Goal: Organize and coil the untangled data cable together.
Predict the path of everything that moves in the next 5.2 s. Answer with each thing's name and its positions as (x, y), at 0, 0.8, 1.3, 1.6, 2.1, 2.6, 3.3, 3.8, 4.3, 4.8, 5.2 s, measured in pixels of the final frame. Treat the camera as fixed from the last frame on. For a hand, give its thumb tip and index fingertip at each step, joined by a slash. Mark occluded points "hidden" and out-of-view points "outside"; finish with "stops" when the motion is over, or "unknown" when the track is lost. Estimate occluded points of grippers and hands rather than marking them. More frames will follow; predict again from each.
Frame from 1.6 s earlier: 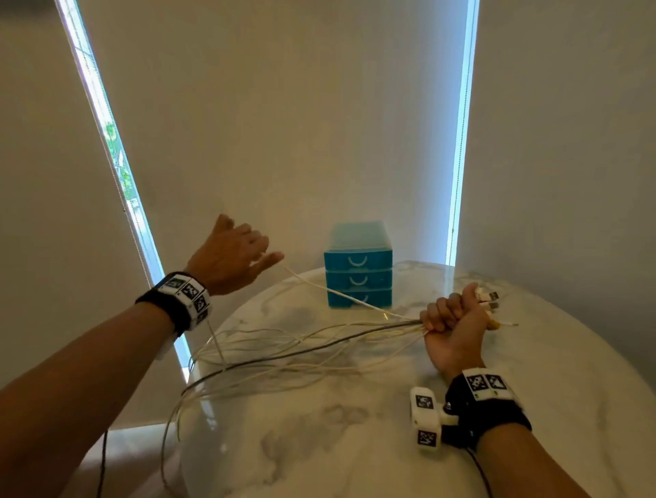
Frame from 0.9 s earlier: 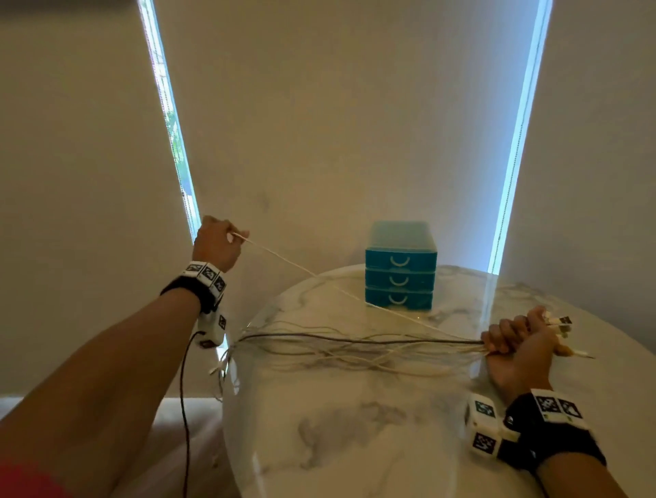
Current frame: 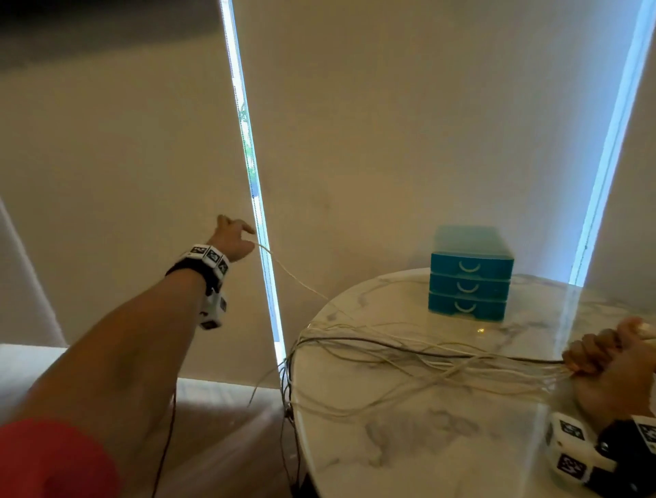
bundle of data cables: (472, 361) (534, 351) (469, 314) (466, 320) (517, 366) (521, 365) (521, 365) (553, 355) (515, 353) (518, 342) (519, 321)
left hand: (249, 250)/(250, 238) (555, 376)/(533, 363) (385, 289)/(367, 287) (386, 304)/(383, 284) (640, 300)/(614, 306) (647, 331)/(626, 323) (631, 312)/(619, 309) (568, 328)/(536, 366) (518, 329)/(494, 333) (536, 310)/(509, 335) (543, 294)/(525, 293)
right hand: (616, 316)/(619, 353) (604, 299)/(611, 344) (603, 301)/(605, 343) (592, 301)/(590, 343) (541, 321)/(557, 338) (535, 321)/(533, 325) (552, 318)/(557, 337) (583, 319)/(593, 342) (561, 290)/(540, 294) (544, 298)/(504, 354) (528, 308)/(541, 343)

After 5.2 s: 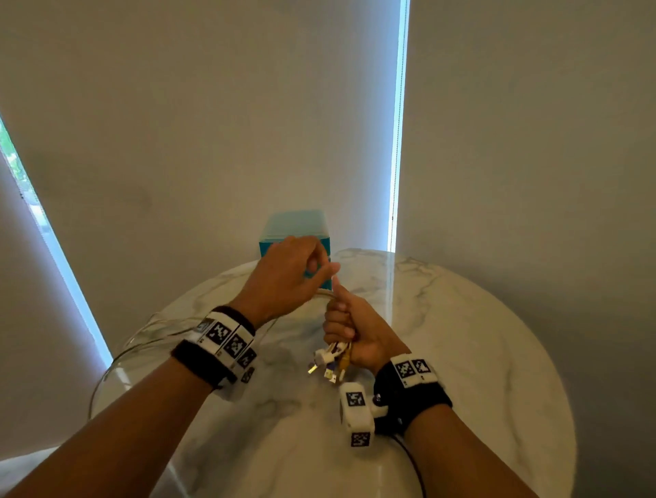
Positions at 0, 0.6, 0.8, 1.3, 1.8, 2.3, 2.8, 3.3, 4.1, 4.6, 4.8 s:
bundle of data cables: (323, 295) (299, 289) (296, 289) (292, 296) (288, 294) (300, 271) (302, 269) (301, 269) (335, 275) (320, 277) (322, 278)
left hand: (335, 267)/(324, 268) (329, 342)/(325, 342) (324, 342)/(320, 346) (303, 365)/(304, 362) (296, 348)/(296, 343) (332, 329)/(345, 329) (338, 321)/(349, 321) (331, 314)/(349, 313) (329, 251)/(319, 301) (326, 243)/(305, 273) (327, 246)/(304, 277)
right hand: (332, 281)/(342, 310) (334, 281)/(304, 301) (332, 281)/(303, 302) (326, 285)/(311, 309) (336, 278)/(325, 299) (340, 253)/(334, 285) (334, 252)/(331, 286) (336, 247)/(328, 288) (361, 258)/(340, 287) (322, 273)/(312, 300) (324, 278)/(304, 288)

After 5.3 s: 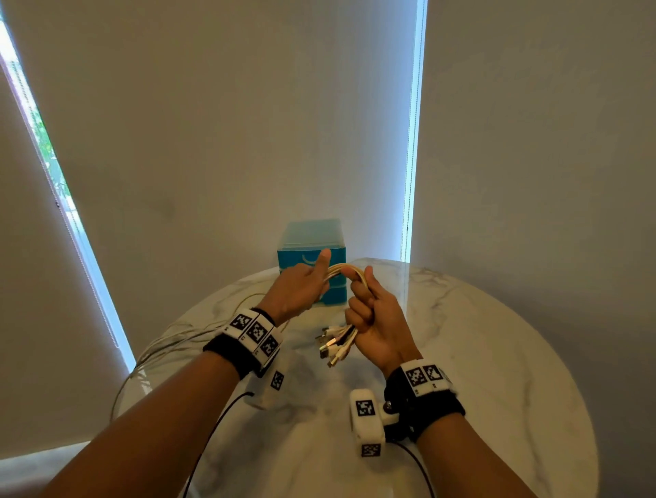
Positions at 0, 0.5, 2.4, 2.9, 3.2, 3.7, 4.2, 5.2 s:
bundle of data cables: (343, 268) (375, 273) (369, 301) (393, 299) (393, 299) (380, 305) (385, 310) (389, 309)
left hand: (328, 249)/(323, 294) (340, 271)/(340, 278) (376, 274)/(384, 275) (396, 295)/(406, 279) (397, 294)/(402, 281) (379, 325)/(365, 269) (348, 341)/(333, 346) (348, 303)/(327, 331)
right hand: (373, 271)/(342, 270) (363, 263)/(351, 287) unknown

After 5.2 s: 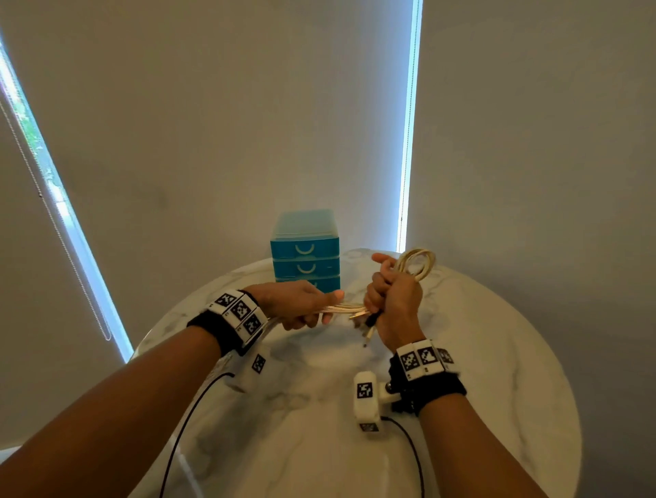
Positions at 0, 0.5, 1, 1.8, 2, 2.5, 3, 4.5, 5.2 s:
bundle of data cables: (381, 298) (349, 295) (364, 306) (384, 302) (367, 304) (315, 329) (331, 323) (331, 308) (321, 302)
left hand: (341, 292)/(320, 320) (245, 232)/(221, 252) (270, 291)/(282, 291) (321, 288)/(299, 319) (328, 288)/(300, 313) (341, 258)/(308, 285) (325, 300)/(325, 291) (353, 277)/(362, 268) (323, 262)/(328, 263)
right hand: (386, 272)/(375, 261) (352, 263)/(341, 259) (364, 275)/(351, 270) (389, 276)/(375, 268) (349, 267)/(364, 282) (324, 264)/(289, 306) (319, 329)/(308, 314) (285, 309)/(301, 321) (289, 298)/(296, 310)

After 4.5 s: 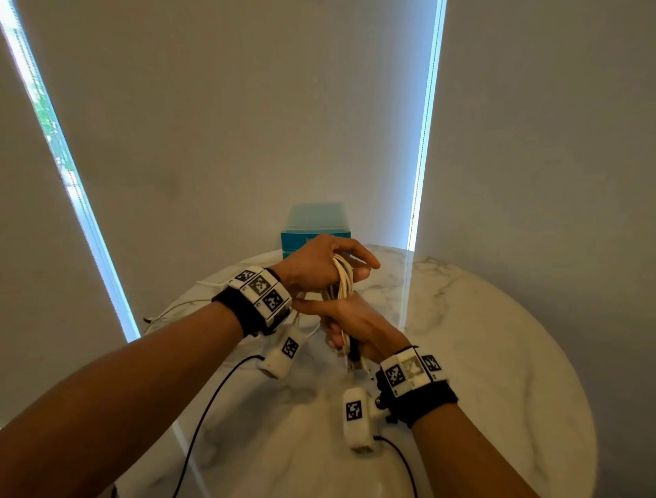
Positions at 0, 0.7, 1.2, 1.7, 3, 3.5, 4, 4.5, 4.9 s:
bundle of data cables: (342, 303) (332, 296) (342, 302) (337, 307) (411, 298) (419, 303) (415, 304) (413, 305) (397, 298)
left hand: (366, 272)/(375, 263) (336, 255)/(340, 256) (352, 259)/(362, 265) (368, 266)/(377, 274) (298, 277)/(287, 292) (289, 250)/(279, 285) (287, 278)/(278, 297) (228, 292)/(205, 270) (409, 316)/(396, 257)
right hand: (295, 302)/(311, 314) (299, 290)/(305, 303) (324, 289)/(320, 299) (325, 294)/(322, 295) (426, 258)/(443, 285) (451, 274)/(462, 302) (449, 264)/(459, 296) (439, 261)/(452, 291) (379, 259)/(383, 281)

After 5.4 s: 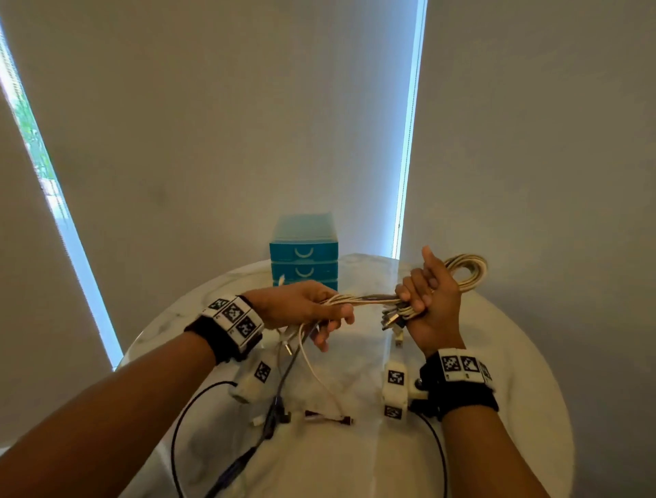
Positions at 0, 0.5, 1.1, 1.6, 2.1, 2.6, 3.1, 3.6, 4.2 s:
bundle of data cables: (405, 301) (398, 299) (390, 299) (384, 306) (398, 304) (395, 301) (398, 305) (367, 296) (311, 341)
left hand: (350, 310)/(350, 323) (331, 282)/(306, 304) (233, 301)/(235, 292) (239, 288)/(241, 284) (208, 297)/(233, 294) (341, 268)/(338, 247) (338, 290)/(325, 325) (364, 302)/(331, 327) (334, 269)/(302, 300)
right hand: (422, 251)/(434, 284) (421, 250)/(426, 285) (424, 250)/(427, 286) (417, 253)/(421, 288) (434, 257)/(437, 289) (409, 248)/(414, 283) (388, 261)/(402, 287) (350, 268)/(353, 298) (330, 275)/(295, 336)

